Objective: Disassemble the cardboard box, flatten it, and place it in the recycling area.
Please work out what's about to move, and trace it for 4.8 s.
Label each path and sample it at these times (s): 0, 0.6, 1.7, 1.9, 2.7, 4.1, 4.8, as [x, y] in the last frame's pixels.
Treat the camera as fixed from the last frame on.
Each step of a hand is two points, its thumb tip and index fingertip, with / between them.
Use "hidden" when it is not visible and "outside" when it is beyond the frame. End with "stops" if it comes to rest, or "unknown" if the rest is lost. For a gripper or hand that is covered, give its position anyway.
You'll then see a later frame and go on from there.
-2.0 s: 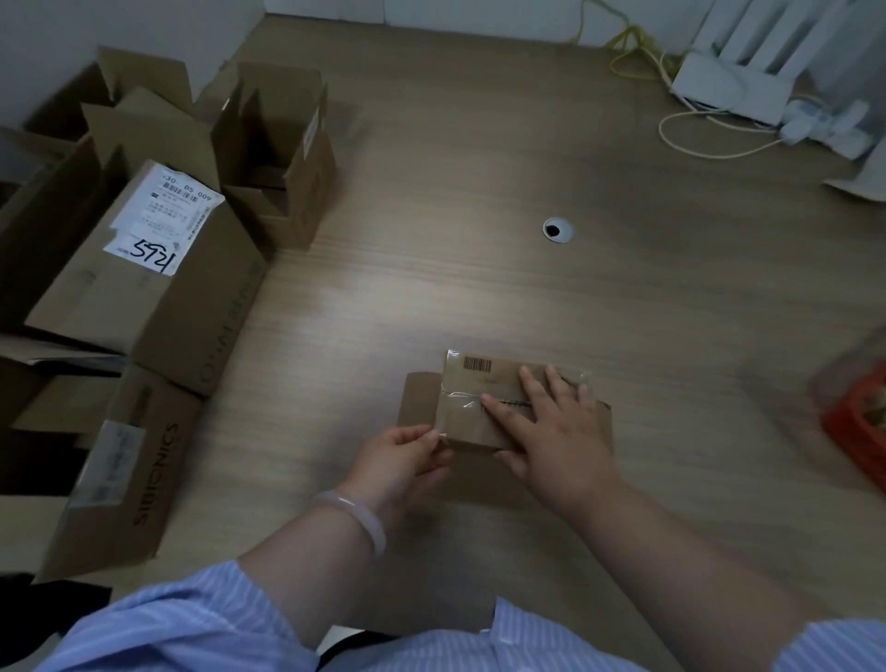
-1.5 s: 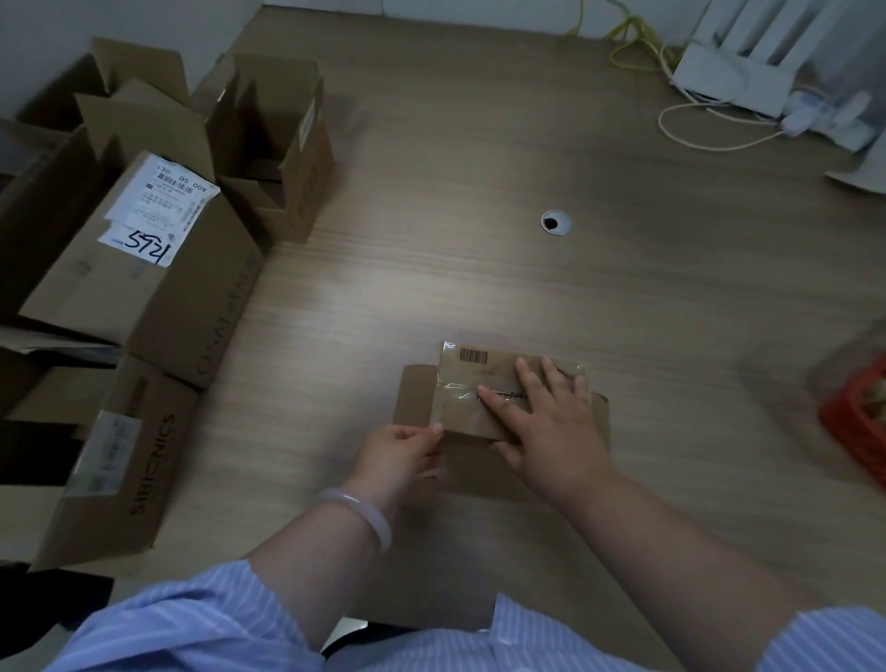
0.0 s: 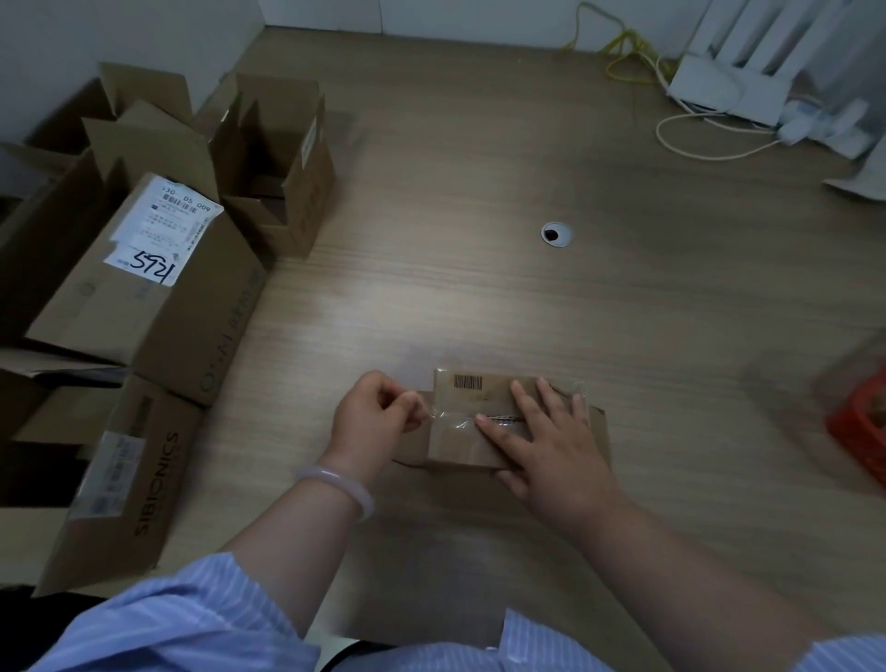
small brown cardboard box with barcode: [501, 423] [504, 423] [496, 445] [495, 448] [496, 448] [491, 436] [493, 438]
strip of clear packing tape: [451, 420] [449, 418] [445, 438] [444, 444] [454, 448] [545, 430] [546, 434]
left hand: [408, 396]/[403, 400] [434, 419]/[430, 420] [417, 411]/[421, 401] [411, 401]/[416, 405] [437, 440]/[439, 438] [512, 452]/[502, 388] [525, 459]/[508, 390]
right hand: [498, 484]/[483, 418] [495, 492]/[479, 425] [491, 501]/[472, 448] [492, 507]/[471, 452] [481, 484]/[484, 436] [571, 480]/[571, 481] [571, 483]/[578, 494]

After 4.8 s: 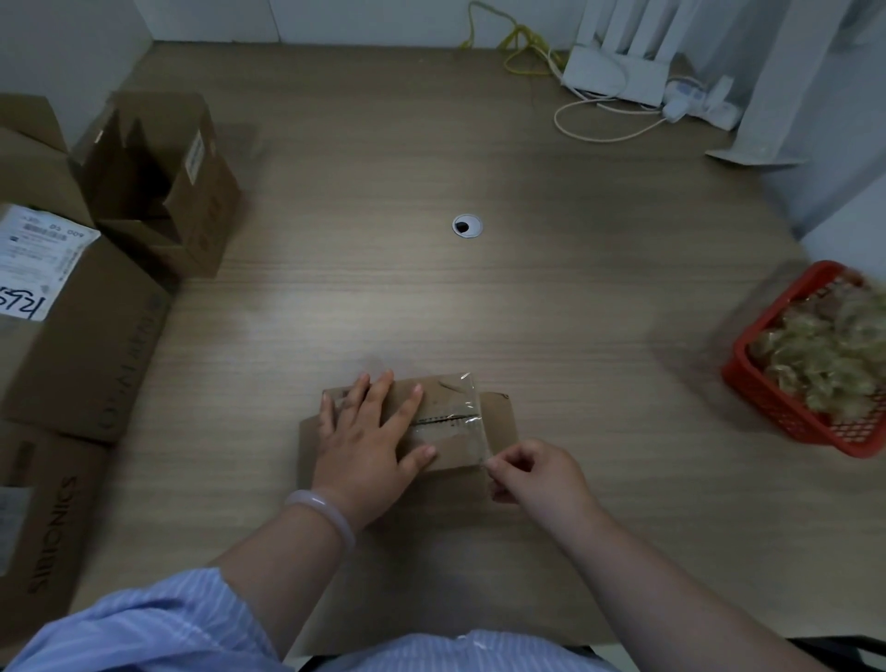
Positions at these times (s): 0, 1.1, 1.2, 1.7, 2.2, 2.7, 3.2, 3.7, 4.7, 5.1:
strip of clear packing tape: [460, 418] [462, 425] [462, 425] [462, 428] [462, 426] [464, 422] [464, 426] [463, 426] [411, 402] [364, 413]
left hand: [433, 445]/[418, 381] [432, 448]/[418, 382] [433, 447]/[419, 382] [430, 450]/[418, 392] [431, 449]/[417, 389] [431, 448]/[416, 389] [431, 449]/[417, 392] [432, 448]/[417, 383] [426, 419]/[418, 416] [352, 414]/[347, 396]
right hand: [488, 462]/[492, 471] [492, 442]/[483, 425] [487, 434]/[481, 423] [498, 421]/[489, 420] [475, 408]/[480, 432] [488, 390]/[488, 398] [472, 379]/[473, 378] [476, 391]/[476, 394] [432, 409]/[419, 384] [432, 442]/[424, 398]

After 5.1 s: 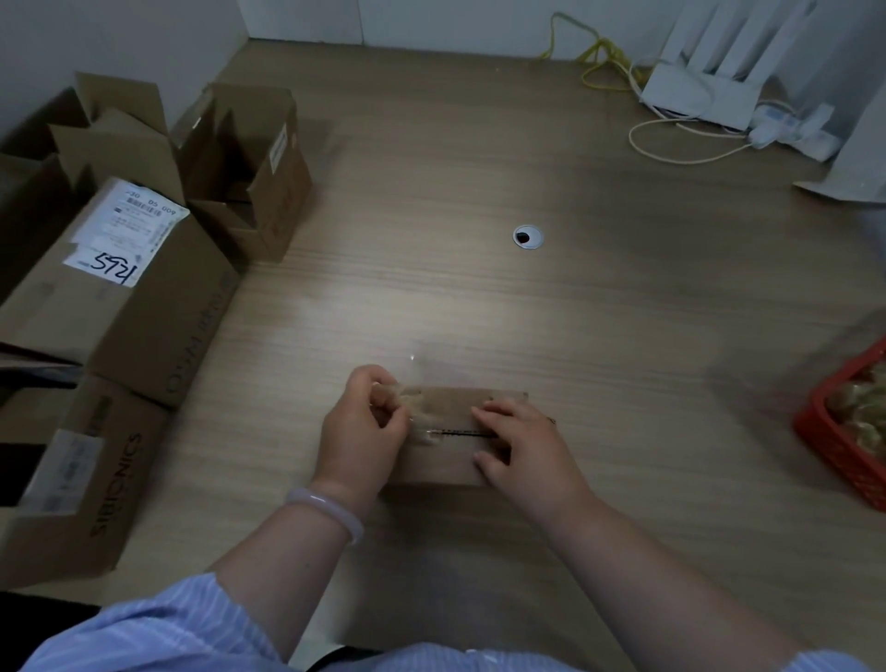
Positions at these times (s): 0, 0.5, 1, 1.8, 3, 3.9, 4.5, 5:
small brown cardboard box with barcode: [457, 436] [451, 436] [451, 433] [451, 434] [444, 433] stops
strip of clear packing tape: [413, 413] [429, 444] [413, 423] [393, 427] [357, 423] [359, 420] [344, 411] [363, 390]
left hand: [401, 412]/[399, 393] [428, 437]/[424, 429] [400, 421]/[401, 419] [393, 437]/[385, 430] [359, 421]/[347, 424] [368, 433]/[367, 427] [348, 417]/[348, 411] [352, 392]/[358, 365]
right hand: [476, 451]/[472, 406] [469, 471]/[463, 438] [462, 465]/[462, 436] [463, 465]/[463, 434] [464, 464]/[462, 435] [464, 461]/[462, 436] [464, 468]/[462, 437] [457, 453]/[457, 424]

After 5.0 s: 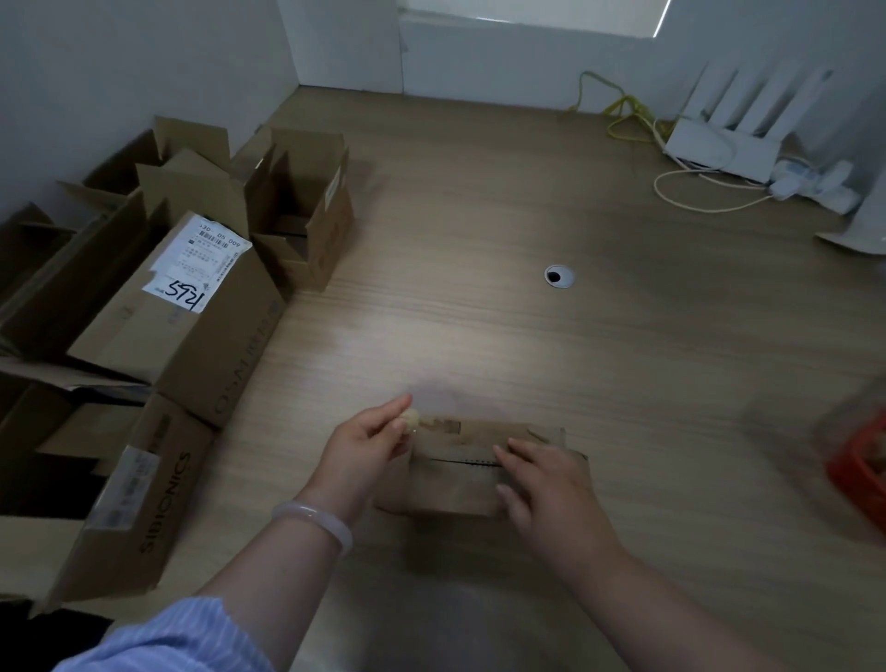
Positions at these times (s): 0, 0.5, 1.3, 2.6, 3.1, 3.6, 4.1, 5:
small brown cardboard box with barcode: [485, 467] [490, 484] [488, 477] [463, 415] [486, 394] [484, 461] [482, 456] [508, 485]
strip of clear packing tape: [410, 420] [645, 445] hidden hidden hidden hidden hidden hidden
left hand: [400, 421]/[405, 395] [574, 434]/[581, 412] [437, 454]/[422, 422] [447, 433]/[392, 364] [386, 440]/[424, 373] [454, 497]/[449, 440] [458, 494]/[443, 443] [440, 493]/[396, 463]
right hand: [501, 486]/[498, 457] [659, 454]/[654, 446] [655, 469]/[644, 450] [479, 439]/[539, 359] [590, 425]/[588, 380] [555, 496]/[581, 452] [521, 494]/[539, 448] [574, 501]/[609, 494]

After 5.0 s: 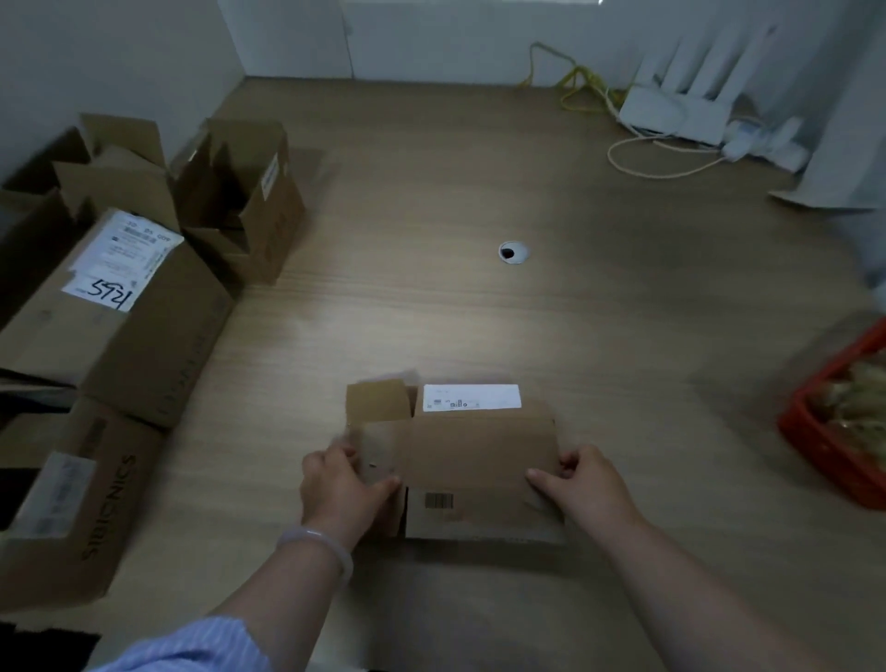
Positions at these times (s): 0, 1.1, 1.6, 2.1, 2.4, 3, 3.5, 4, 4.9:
small brown cardboard box with barcode: [454, 461] outside hidden outside outside outside outside outside hidden
left hand: [393, 476]/[349, 450] outside unknown

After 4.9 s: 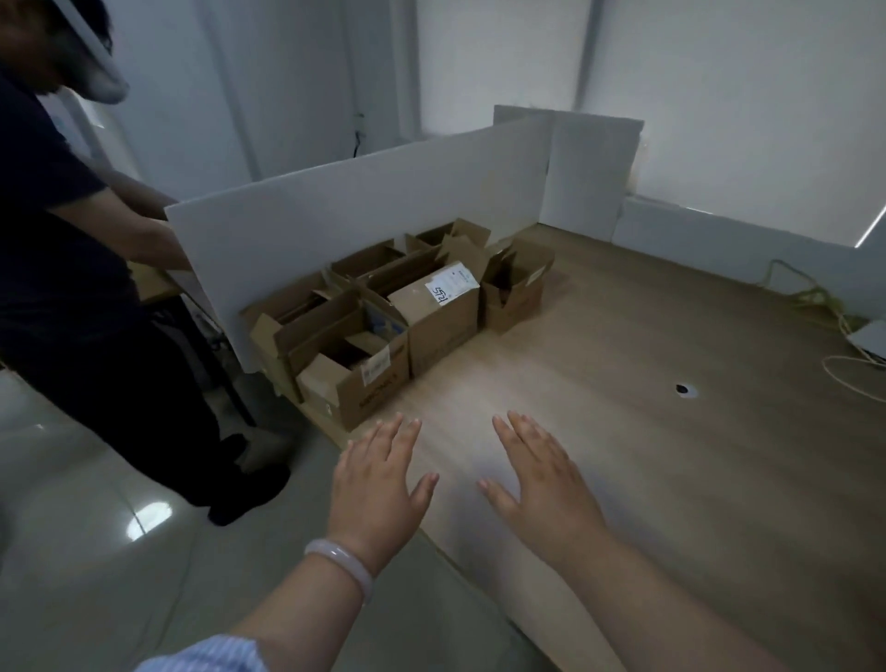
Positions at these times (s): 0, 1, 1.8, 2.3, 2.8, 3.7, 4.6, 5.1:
SIBIONICS cardboard box: [353, 374] [380, 390] [515, 429] [561, 419] [565, 448] [563, 437] [538, 495] [555, 485]
left hand: [435, 473]/[415, 421] [381, 389]/[392, 376] [486, 395]/[479, 366] [517, 374]/[518, 361] [523, 399]/[525, 381] [518, 417]/[526, 396] [515, 445]/[517, 442] [503, 468]/[501, 453]
right hand: [483, 471]/[498, 408] [451, 405]/[475, 375] [552, 434]/[564, 425] [615, 421]/[633, 423] [619, 429]/[642, 442] [551, 432]/[596, 407] [527, 513]/[569, 474] [542, 515]/[558, 460]

